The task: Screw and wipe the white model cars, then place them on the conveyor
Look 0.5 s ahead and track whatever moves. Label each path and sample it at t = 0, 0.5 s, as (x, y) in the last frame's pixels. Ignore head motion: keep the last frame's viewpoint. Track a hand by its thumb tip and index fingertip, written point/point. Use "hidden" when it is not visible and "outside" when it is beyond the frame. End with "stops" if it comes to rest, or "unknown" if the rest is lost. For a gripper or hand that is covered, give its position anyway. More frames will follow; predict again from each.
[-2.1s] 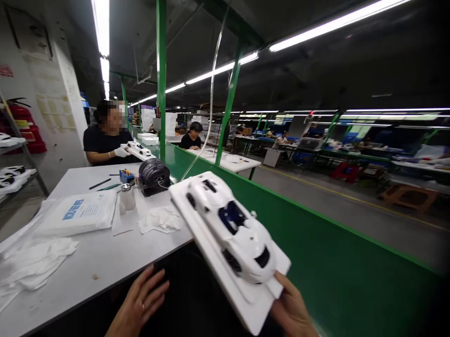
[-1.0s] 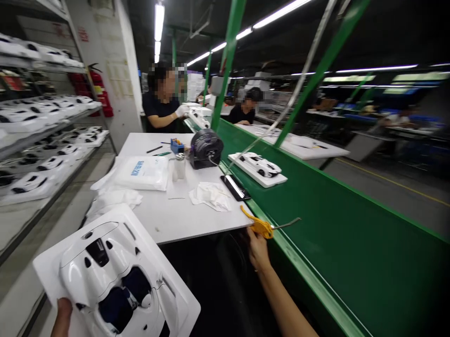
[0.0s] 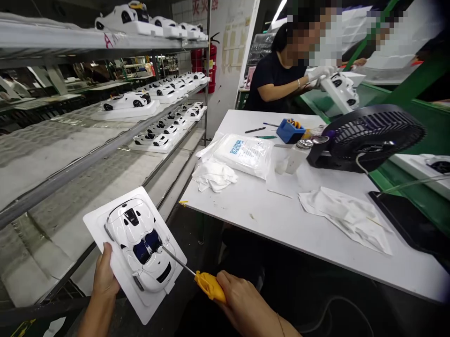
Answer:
yellow air blow gun: (210, 286) (199, 273)
left hand: (111, 242)/(118, 235) (122, 240)/(128, 236)
right hand: (217, 296)/(217, 296) (210, 285)/(209, 283)

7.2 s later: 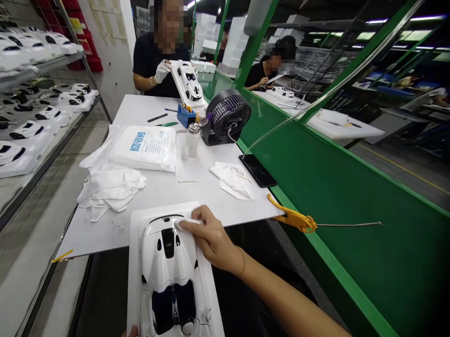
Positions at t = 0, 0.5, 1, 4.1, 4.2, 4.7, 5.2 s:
white model car on foam tray: hidden hidden hidden (199, 329) (195, 326) (189, 298) (187, 301)
white wiping cloth: (186, 225) (190, 232) (164, 246) (265, 303) (278, 309) outside outside
right hand: (197, 231)/(178, 225) (202, 235)/(181, 231) (180, 254)/(156, 250) (274, 258)/(246, 243) (289, 264)/(275, 247) outside outside

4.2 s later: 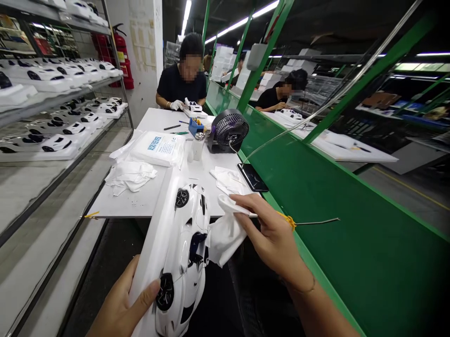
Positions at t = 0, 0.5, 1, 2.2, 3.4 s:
white model car on foam tray: (179, 255) (178, 237) (176, 240) (171, 238) (168, 243)
white wiping cloth: (228, 232) (176, 265) (184, 306) (183, 284) (215, 284)
left hand: (158, 269)/(154, 248) (158, 250)/(157, 235) (156, 247)/(159, 235) (146, 257)/(149, 246) (149, 264)/(156, 253)
right hand: (240, 211)/(230, 197) (183, 274)/(167, 256) (195, 316)/(178, 305) (179, 318)/(164, 293) (182, 296)/(172, 268)

